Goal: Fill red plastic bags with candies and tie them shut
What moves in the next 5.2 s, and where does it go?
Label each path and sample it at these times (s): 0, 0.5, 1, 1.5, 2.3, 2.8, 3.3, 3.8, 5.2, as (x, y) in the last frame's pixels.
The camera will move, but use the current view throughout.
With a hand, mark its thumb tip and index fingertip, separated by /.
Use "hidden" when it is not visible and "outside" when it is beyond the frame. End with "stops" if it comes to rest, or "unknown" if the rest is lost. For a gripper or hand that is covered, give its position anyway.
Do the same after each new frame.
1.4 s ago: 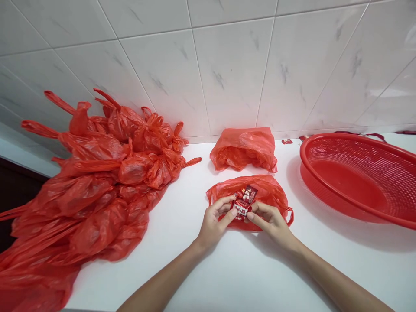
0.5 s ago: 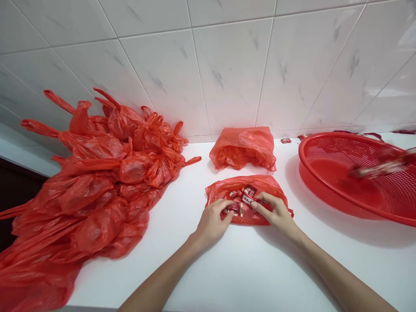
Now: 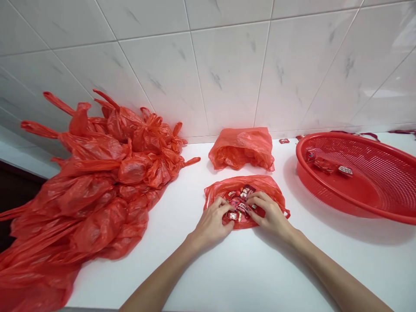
red plastic bag: (246, 199) (246, 199) (246, 199) (243, 200) (256, 199) (270, 223) (272, 210) (271, 188) (258, 200)
left hand: (229, 219)/(236, 209) (232, 216)/(237, 211) (230, 207)/(235, 196) (215, 200)/(216, 183) (184, 122)/(186, 108) (284, 152)/(278, 118) (276, 145)/(282, 140) (254, 146)/(253, 124) (253, 187)/(260, 183)
right hand: (250, 209)/(246, 208) (255, 207)/(248, 198) (257, 201)/(245, 187) (270, 199)/(259, 181) (338, 116)/(334, 110) (267, 148)/(269, 136) (294, 171)/(282, 133) (290, 152)/(283, 160) (254, 152)/(247, 162)

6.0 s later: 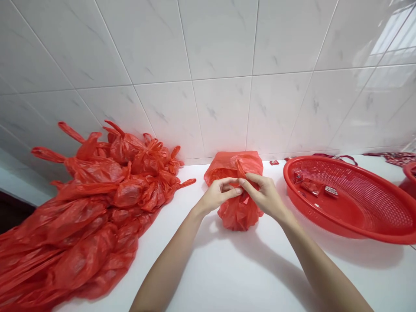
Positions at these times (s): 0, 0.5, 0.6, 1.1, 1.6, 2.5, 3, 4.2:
red plastic bag: (239, 208) (232, 210) (231, 209) (226, 199) (226, 197) (214, 184) (117, 149) hidden
left hand: (245, 189)/(244, 185) (238, 180)/(234, 191) (236, 179)/(235, 186) (220, 174)/(215, 180) (225, 175)/(225, 174) (205, 159)/(203, 168) (123, 125)/(110, 131) (230, 190)/(237, 185)
right hand: (239, 179)/(252, 193) (237, 190)/(234, 191) (236, 194)/(230, 195) (242, 205)/(242, 211) (240, 192)/(240, 198) (271, 178)/(266, 179) (290, 169)/(285, 171) (255, 203)/(246, 186)

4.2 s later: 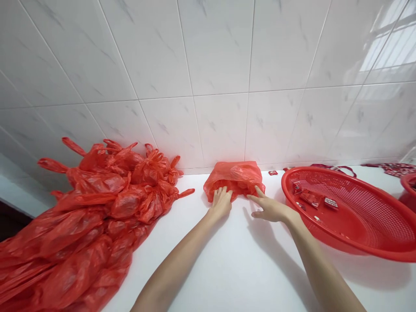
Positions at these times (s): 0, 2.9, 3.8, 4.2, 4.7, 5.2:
red plastic bag: hidden (265, 176) (231, 193) (224, 213) (233, 202) (243, 217)
bundle of red plastic bags: (234, 180) (245, 191) (212, 177) stops
left hand: (229, 201)/(235, 196) (240, 191)/(229, 170) (209, 182)/(206, 173) (215, 187)/(215, 178) (214, 194)/(214, 189) (214, 207)/(225, 191)
right hand: (253, 215)/(244, 197) (288, 165)/(280, 173) (239, 200)/(253, 159) (224, 211)/(235, 173) (265, 196)/(256, 175) (255, 195)/(244, 188)

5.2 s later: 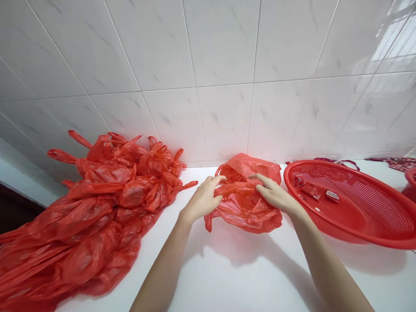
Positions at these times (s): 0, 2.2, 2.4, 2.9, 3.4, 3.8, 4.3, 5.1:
red plastic bag: (246, 206) (254, 232) (254, 231) (254, 231) (252, 232) (252, 230) (254, 230) (245, 226)
red plastic colander basket: (351, 203) (351, 203) (345, 200) (340, 200) (356, 212) (365, 214) stops
handful of red wrapped candies: (315, 191) (315, 191) (295, 189) (290, 188) (321, 200) (343, 188) (247, 216) (242, 221)
left hand: (217, 196)/(228, 181) (229, 224)/(231, 208) (229, 224)/(231, 208) (230, 222)/(231, 209) (228, 222)/(230, 210) (221, 216)/(232, 202) (225, 212)/(234, 193) (221, 215)/(236, 196)
right hand: (257, 186)/(247, 179) (296, 200)/(297, 177) (290, 198)/(289, 177) (288, 191)/(287, 190) (326, 202)/(321, 200) (336, 187)/(336, 184) (261, 209)/(255, 199) (246, 204)/(232, 200)

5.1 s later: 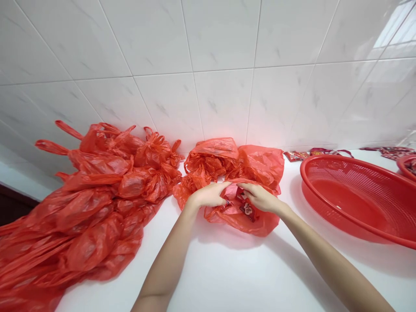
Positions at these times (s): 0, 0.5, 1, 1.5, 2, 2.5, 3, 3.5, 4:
red and gold candy packet: hidden hidden (252, 201) (247, 196) (251, 187) (252, 191) (256, 188) (255, 186) (255, 190)
left hand: (222, 203)/(236, 185) (223, 207)/(238, 188) (221, 206)/(235, 189) (246, 187)/(248, 184) (253, 190)/(252, 184) (250, 181)/(247, 187) (248, 175)/(246, 183) (249, 178)/(246, 186) (249, 181)/(246, 189)
right hand: (246, 192)/(232, 189) (249, 201)/(243, 194) (249, 196)/(249, 198) (249, 192)/(245, 190) (261, 185)/(257, 185) (258, 199)/(248, 198) (259, 202)/(254, 203) (261, 202)/(254, 205) (259, 204)/(251, 211)

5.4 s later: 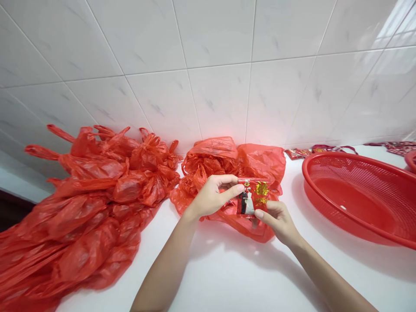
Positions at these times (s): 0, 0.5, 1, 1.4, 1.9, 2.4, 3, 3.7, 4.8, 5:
red plastic bag: (246, 222) (246, 222) (246, 222) (246, 222) (246, 222) (246, 213) hidden hidden hidden hidden
red and gold candy packet: (252, 197) (251, 196) (250, 195) (253, 191) (243, 201) (244, 203) hidden hidden hidden hidden
left hand: (246, 185)/(245, 193) (245, 185)/(243, 192) (243, 185)/(241, 193) (239, 184)/(239, 191) (220, 205)/(223, 202) (214, 201)/(226, 197) (230, 184)/(229, 159) (227, 176)/(231, 172) (224, 189)/(236, 174) (228, 188)/(242, 178)
right hand: (254, 210)/(251, 222) (252, 212)/(247, 218) (252, 212)/(247, 219) (259, 200)/(252, 205) (251, 209)/(246, 202) (271, 209)/(262, 213) (260, 171)/(266, 170) (228, 219)/(225, 176) (245, 170)/(248, 184) (241, 171)/(247, 187)

